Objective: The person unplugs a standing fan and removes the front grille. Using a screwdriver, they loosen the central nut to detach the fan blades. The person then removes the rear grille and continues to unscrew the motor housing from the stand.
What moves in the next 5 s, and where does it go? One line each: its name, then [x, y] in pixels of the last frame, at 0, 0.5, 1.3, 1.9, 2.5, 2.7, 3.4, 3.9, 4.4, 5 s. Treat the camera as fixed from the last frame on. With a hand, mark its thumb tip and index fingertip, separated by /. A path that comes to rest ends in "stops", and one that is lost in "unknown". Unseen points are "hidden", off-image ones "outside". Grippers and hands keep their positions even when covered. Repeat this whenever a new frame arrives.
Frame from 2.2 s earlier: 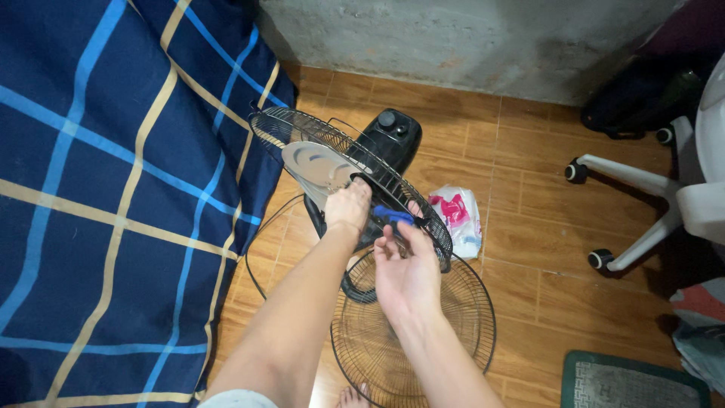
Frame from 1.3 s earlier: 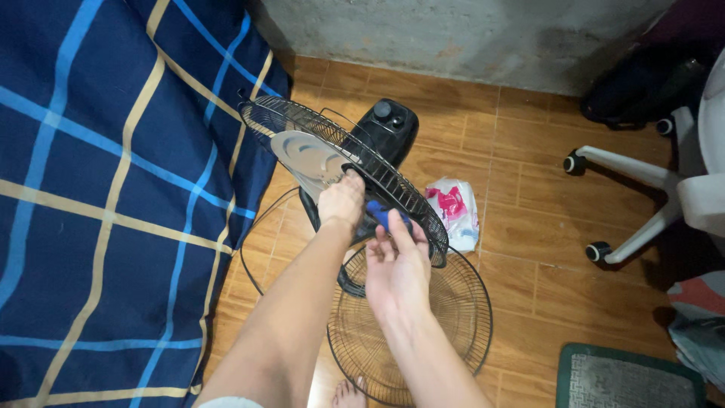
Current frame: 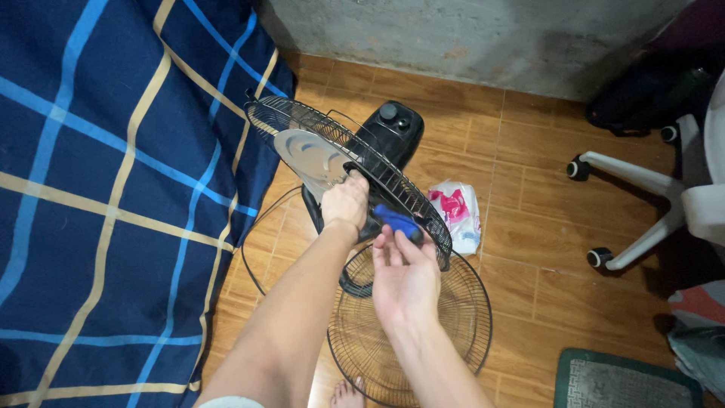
blue-handled screwdriver: [391, 218] [385, 216] [383, 213] [382, 215] [385, 217] [384, 218] [390, 223] [389, 221] [379, 221] [366, 224]
silver three-blade fan propeller: [324, 171] [324, 171] [321, 171] [316, 169] [316, 170] [315, 171] [311, 168] [304, 174] [307, 190] [291, 214]
left hand: [355, 191]/[351, 170] [354, 190]/[351, 174] [351, 194]/[347, 169] [353, 189]/[351, 168] [351, 185]/[349, 184] [353, 183]/[355, 184] [349, 197]/[352, 185] [341, 203]/[345, 198] [342, 210]/[345, 211] [321, 219]/[324, 220]
right hand: [404, 231]/[414, 224] [402, 224]/[408, 214] [398, 221]/[408, 217] [402, 222]/[403, 208] [401, 228]/[407, 211] [398, 229]/[403, 212] [405, 229]/[409, 216] [407, 230]/[409, 216] [398, 225]/[400, 210] [377, 214]/[378, 201]

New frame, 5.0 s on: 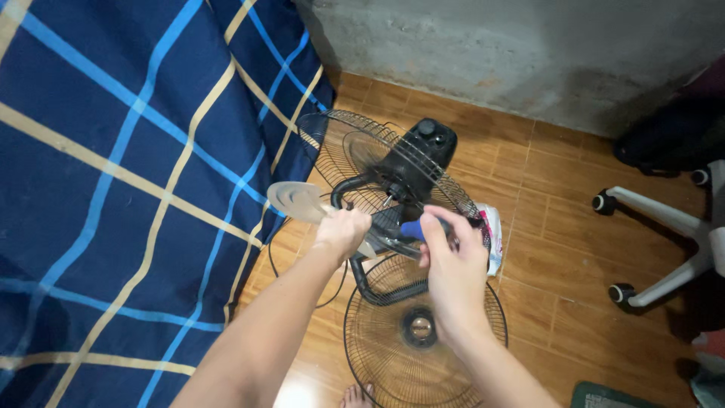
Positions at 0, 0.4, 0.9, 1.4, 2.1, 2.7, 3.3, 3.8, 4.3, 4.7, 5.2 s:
blue-handled screwdriver: [413, 229] [399, 220] [401, 228] [465, 277] [575, 347] outside outside [556, 373] [539, 370] [531, 365] [546, 379]
silver three-blade fan propeller: [331, 219] [340, 243] [333, 258] [346, 272] [400, 319] [423, 351] [413, 363] [424, 336] [424, 334] [423, 331] [428, 345]
left hand: [358, 226]/[360, 228] [341, 234]/[343, 236] [322, 259]/[318, 248] [329, 273]/[325, 264] [393, 327]/[389, 321] [415, 362]/[418, 367] [408, 375]/[413, 381] [418, 349]/[422, 356] [418, 346]/[424, 351] [416, 345]/[423, 348] [420, 341]/[425, 343]
right hand: [426, 220]/[425, 210] [410, 204]/[411, 197] [423, 210]/[418, 199] [529, 258]/[502, 252] [706, 350]/[633, 334] outside/[675, 407] [697, 407]/[642, 393] [617, 355]/[590, 357] [568, 342]/[560, 346] [556, 339]/[549, 343] [573, 350]/[569, 355]

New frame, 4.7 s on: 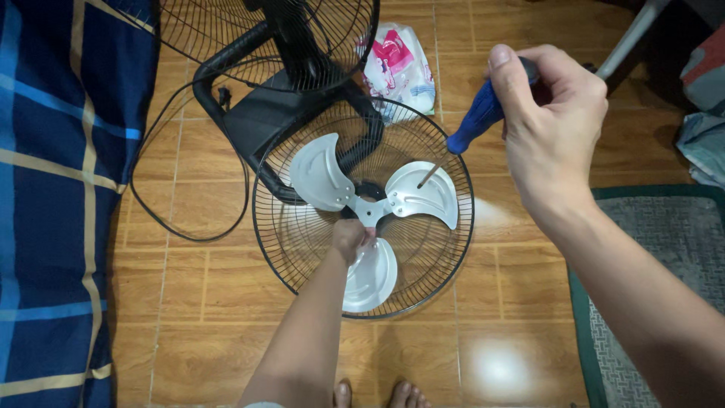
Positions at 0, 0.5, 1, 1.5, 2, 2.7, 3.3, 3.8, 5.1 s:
blue-handled screwdriver: [472, 125] [492, 100] outside hidden hidden [48, 117] [121, 213] [197, 240] [264, 256]
left hand: [362, 228]/[370, 227] [359, 215]/[366, 216] [333, 179]/[342, 177] [206, 127]/[250, 129] unknown
right hand: [499, 50]/[492, 75] outside/[525, 34] unknown

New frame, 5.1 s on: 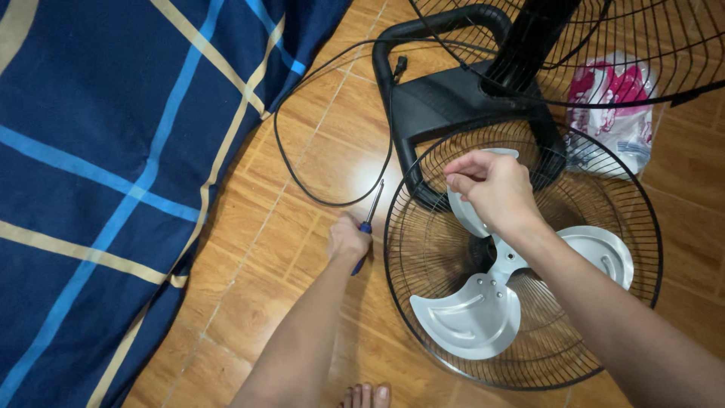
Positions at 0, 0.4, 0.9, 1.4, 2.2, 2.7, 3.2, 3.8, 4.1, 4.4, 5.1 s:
black standing fan with rear wire grille: [555, 17] [555, 17] outside outside outside outside outside hidden hidden hidden hidden
left hand: [369, 232]/[355, 225] [369, 212]/[357, 199] [435, 42]/outside outside outside outside outside unknown
right hand: [450, 180]/[449, 173] [473, 160]/[470, 148] [606, 38]/outside unknown

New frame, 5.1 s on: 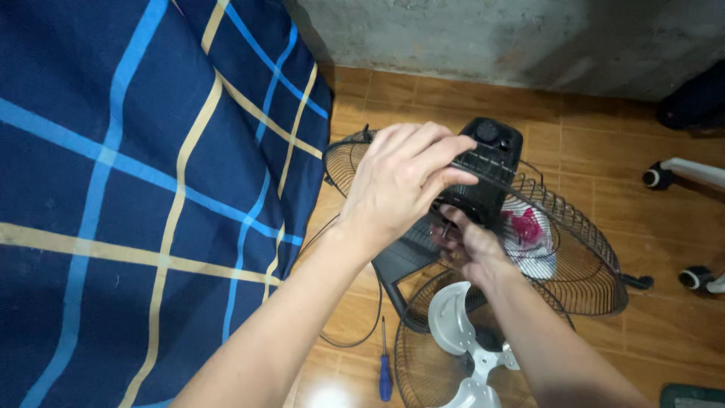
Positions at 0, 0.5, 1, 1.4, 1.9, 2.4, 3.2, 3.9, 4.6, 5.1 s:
black standing fan with rear wire grille: [470, 195] [472, 197] [473, 202] [479, 205] stops
left hand: [472, 180]/[467, 147] [469, 180]/[468, 147] [484, 186]/[477, 154] [482, 187]/[478, 155] [485, 196]/[481, 160] [484, 191]/[481, 157] [497, 205]/[493, 165] [495, 203]/[490, 166] [494, 202]/[490, 164] [480, 200]/[479, 165]
right hand: [444, 210]/[442, 219] [439, 212]/[440, 221] [446, 211]/[442, 215] [455, 213]/[453, 220] [443, 217]/[456, 226] [450, 212]/[461, 219] [469, 225]/[458, 226] [442, 218]/[468, 227] [450, 217]/[452, 229] [433, 214]/[474, 228]

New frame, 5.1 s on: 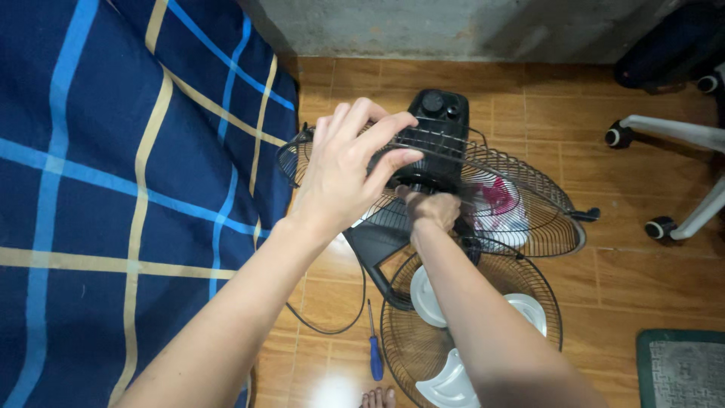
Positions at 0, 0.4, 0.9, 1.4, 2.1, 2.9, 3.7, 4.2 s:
right hand: [398, 187]/[440, 197] [430, 189]/[427, 200] [418, 191]/[421, 203] [420, 190]/[423, 196] [415, 188]/[415, 195] [407, 191]/[429, 195] [435, 191]/[432, 192] [436, 197]/[431, 192]

